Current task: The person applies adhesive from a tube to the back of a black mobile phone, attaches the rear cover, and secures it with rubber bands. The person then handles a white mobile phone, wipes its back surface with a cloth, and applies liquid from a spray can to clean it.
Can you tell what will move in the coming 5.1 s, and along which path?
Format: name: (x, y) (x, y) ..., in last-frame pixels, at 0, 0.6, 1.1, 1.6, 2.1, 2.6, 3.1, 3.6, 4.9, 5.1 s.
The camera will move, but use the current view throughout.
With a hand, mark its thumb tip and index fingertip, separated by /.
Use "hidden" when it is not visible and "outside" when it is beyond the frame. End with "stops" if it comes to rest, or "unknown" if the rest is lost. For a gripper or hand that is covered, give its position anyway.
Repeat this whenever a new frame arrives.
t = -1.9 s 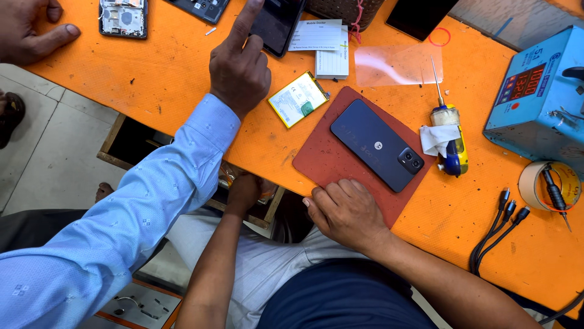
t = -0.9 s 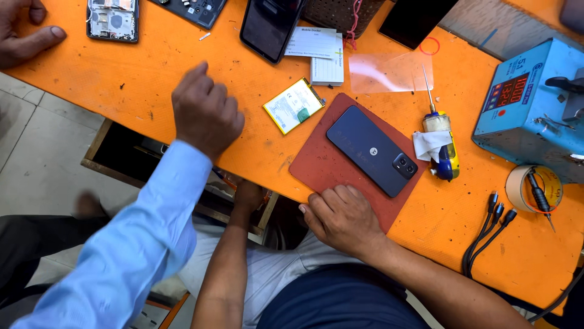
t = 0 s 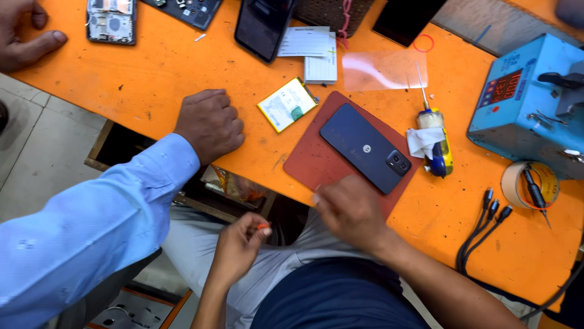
black Motorola phone: (366, 148) (361, 158) (373, 203) (310, 247) (319, 252) (292, 233) (242, 182) (237, 178) (315, 231) (296, 224)
orange rubber band: hidden hidden hidden hidden hidden (315, 197) (264, 188) (293, 213) (324, 239) (306, 221)
left hand: (268, 230)/(265, 227) (334, 155)/(330, 153) (326, 193)/(324, 163) (305, 222)/(309, 214) (317, 224)/(326, 215) (291, 205)/(292, 195) (211, 155)/(212, 138) (204, 149)/(216, 134) (306, 247)/(332, 243) (296, 244)/(317, 227)
right hand: (312, 202)/(318, 197) (368, 166)/(387, 152) (388, 207)/(381, 201) (355, 166)/(358, 162) (341, 207)/(330, 188) (358, 230)/(343, 227) (311, 251)/(321, 243) (360, 259)/(329, 215) (347, 193)/(330, 187) (354, 169)/(354, 158)

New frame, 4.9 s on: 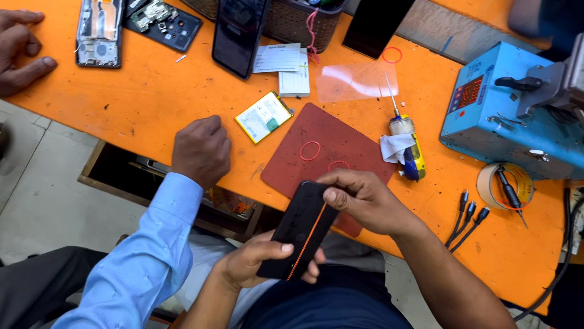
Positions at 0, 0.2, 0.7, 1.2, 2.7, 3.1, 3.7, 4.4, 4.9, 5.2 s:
black Motorola phone: (299, 232) (281, 227) (284, 228) (290, 234) (277, 261) (276, 231) (238, 193) (235, 198) (294, 242) (298, 256)
orange rubber band: (308, 239) (291, 224) (293, 227) (294, 248) (265, 260) (270, 236) (236, 202) (235, 211) (286, 248) (289, 264)
pink rubber band: (339, 167) (339, 167) hidden hidden (300, 215) (284, 190) (264, 194) (273, 210) (314, 238) (310, 258)
left hand: (289, 248)/(317, 244) (282, 246)/(303, 230) (281, 246)/(305, 228) (231, 237)/(290, 236) (270, 225)/(286, 215) (275, 206)/(279, 201) (214, 167)/(216, 159) (213, 176)/(211, 157) (305, 220)/(302, 227) (310, 235)/(306, 232)
right hand: (328, 194)/(314, 190) (338, 172)/(337, 161) (337, 173)/(342, 169) (323, 202)/(315, 203) (304, 200)/(300, 214) (316, 217)/(303, 209) (313, 252)/(323, 245) (320, 247)/(311, 191) (305, 240)/(306, 190) (318, 253)/(323, 219)

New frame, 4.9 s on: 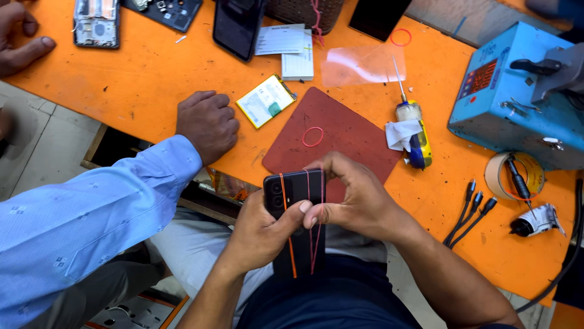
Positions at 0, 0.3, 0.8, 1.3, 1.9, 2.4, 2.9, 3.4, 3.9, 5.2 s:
black Motorola phone: (297, 223) (300, 237) (303, 210) (266, 216) (263, 212) (266, 214) (266, 213) (269, 219) (281, 198) (258, 258)
orange rubber band: (288, 228) (290, 244) (305, 209) (266, 216) (258, 212) (262, 214) (260, 214) (260, 217) (289, 189) (252, 252)
pink rubber band: (316, 219) (311, 239) (308, 199) (278, 209) (276, 208) (279, 208) (280, 208) (281, 216) (286, 175) (275, 254)
pink rubber band: (313, 136) (313, 136) (313, 136) (313, 136) (321, 149) (320, 147) (304, 198) (310, 204) (280, 206) (311, 236)
left hand: (308, 203)/(305, 210) (312, 218)/(309, 215) (252, 200)/(290, 188) (263, 208)/(279, 176) (257, 221)/(296, 197) (267, 229)/(294, 199) (264, 230)/(302, 202) (263, 234)/(305, 209) (285, 225)/(264, 171) (248, 299)/(294, 244)
right hand: (307, 221)/(311, 173) (319, 236)/(326, 204) (335, 222)/(339, 199) (320, 149)/(317, 135) (324, 142)/(325, 132) (325, 148)/(324, 138) (312, 200)/(303, 196) (316, 195)/(309, 199) (321, 232)/(306, 216) (449, 169)/(425, 191)

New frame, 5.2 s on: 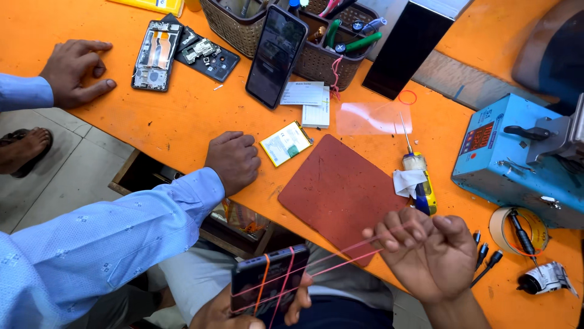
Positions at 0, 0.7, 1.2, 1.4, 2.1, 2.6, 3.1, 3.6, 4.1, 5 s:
black Motorola phone: (268, 288) (298, 273) (269, 249) (263, 247) (274, 257) (291, 258) (293, 247) (295, 260) (263, 254) (273, 277)
orange rubber band: (263, 281) (264, 258) (265, 244) (264, 242) (277, 255) (301, 253) (304, 235) (292, 243) (276, 252) (294, 270)
pink rubber band: (284, 285) (267, 270) (255, 260) (255, 256) (260, 253) (281, 256) (283, 245) (268, 247) (252, 249) (270, 272)
pink rubber band: (319, 267) (312, 264) (307, 262) (290, 270) (273, 285) (291, 284) (296, 275) (280, 281) (259, 288) (267, 312)
red-pink rubber band: (407, 97) (407, 97) (407, 97) (407, 97) (410, 104) (379, 175) (343, 256) (307, 268) (315, 249) (318, 245)
left hand: (257, 325)/(301, 278) (300, 302)/(312, 264) (299, 259)/(295, 215) (281, 258)/(291, 224) (259, 249)/(311, 255) (271, 251)/(298, 253) (242, 136)/(242, 146) (292, 293)/(299, 246) (235, 266)/(292, 242) (243, 312)/(291, 266)
right hand: (444, 216)/(422, 234) (326, 269)/(326, 236) (332, 235)/(327, 235) (427, 114)/(427, 109) (415, 112)/(417, 109) (423, 123)/(422, 128) (353, 238)/(349, 252) (349, 308)/(322, 287) (388, 269)/(372, 283) (386, 208)/(361, 241)

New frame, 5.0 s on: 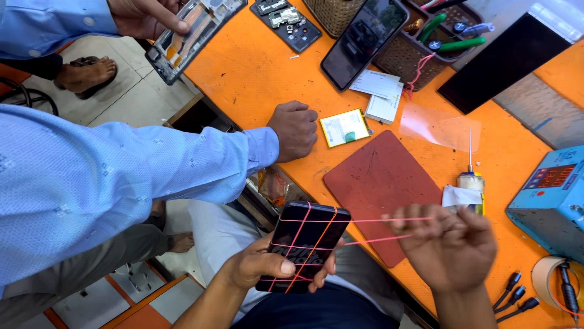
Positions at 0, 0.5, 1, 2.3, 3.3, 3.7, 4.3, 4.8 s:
black Motorola phone: (302, 248) (315, 231) (336, 232) (573, 118) stops
orange rubber band: (315, 247) hidden hidden (576, 126) stops
pink rubber band: (293, 242) hidden hidden (561, 114) stops
pink rubber band: (285, 278) hidden hidden (537, 128) stops
red-pink rubber band: (356, 230) (318, 225) (350, 216) (582, 110) stops
left hand: (288, 271)/(336, 241) (323, 254)/(324, 214) (345, 266)/(334, 232) (309, 101)/(301, 112) (265, 124)/(269, 130) (281, 115)/(282, 120) (308, 112)/(299, 123) (308, 110)/(301, 122)
right hand: (457, 212)/(419, 238) (335, 228)/(330, 228) (330, 260)/(372, 197) (368, 220)/(376, 206) (383, 212)/(393, 209) (501, 217)/(527, 208) outside (471, 195)/(488, 171)

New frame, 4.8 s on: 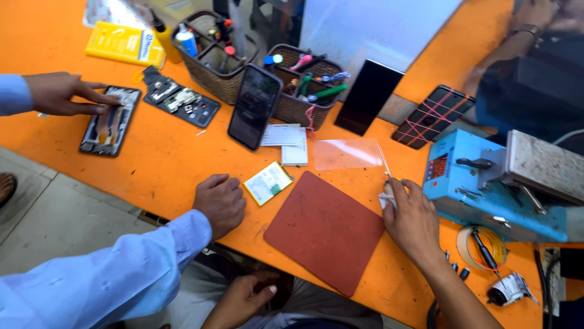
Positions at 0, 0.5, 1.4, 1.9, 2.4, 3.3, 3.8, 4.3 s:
white phone: (369, 97) (372, 97) (317, 230) (328, 215) (326, 214) (303, 217) (302, 217) (309, 213)
white cloth: (387, 197) (387, 197) (387, 197) (383, 142) (374, 129) stops
yellow and blue spray can: (398, 203) (398, 203) (398, 203) (398, 203) (407, 193) (475, 298) (542, 303) (500, 318)
left hand: (227, 174)/(223, 189) (227, 174)/(224, 188) (319, 226)/(324, 217) (337, 251)/(316, 209) (323, 244)/(317, 198) (310, 216)/(301, 206) (310, 219)/(297, 205) (311, 211)/(294, 194)
right hand: (388, 202)/(392, 178) (375, 93)/(404, 68) (350, 258)/(353, 226) (396, 156)/(397, 133) (398, 208)/(395, 178) (467, 287)/(483, 265) (530, 292)/(537, 270) (492, 314)/(495, 277)

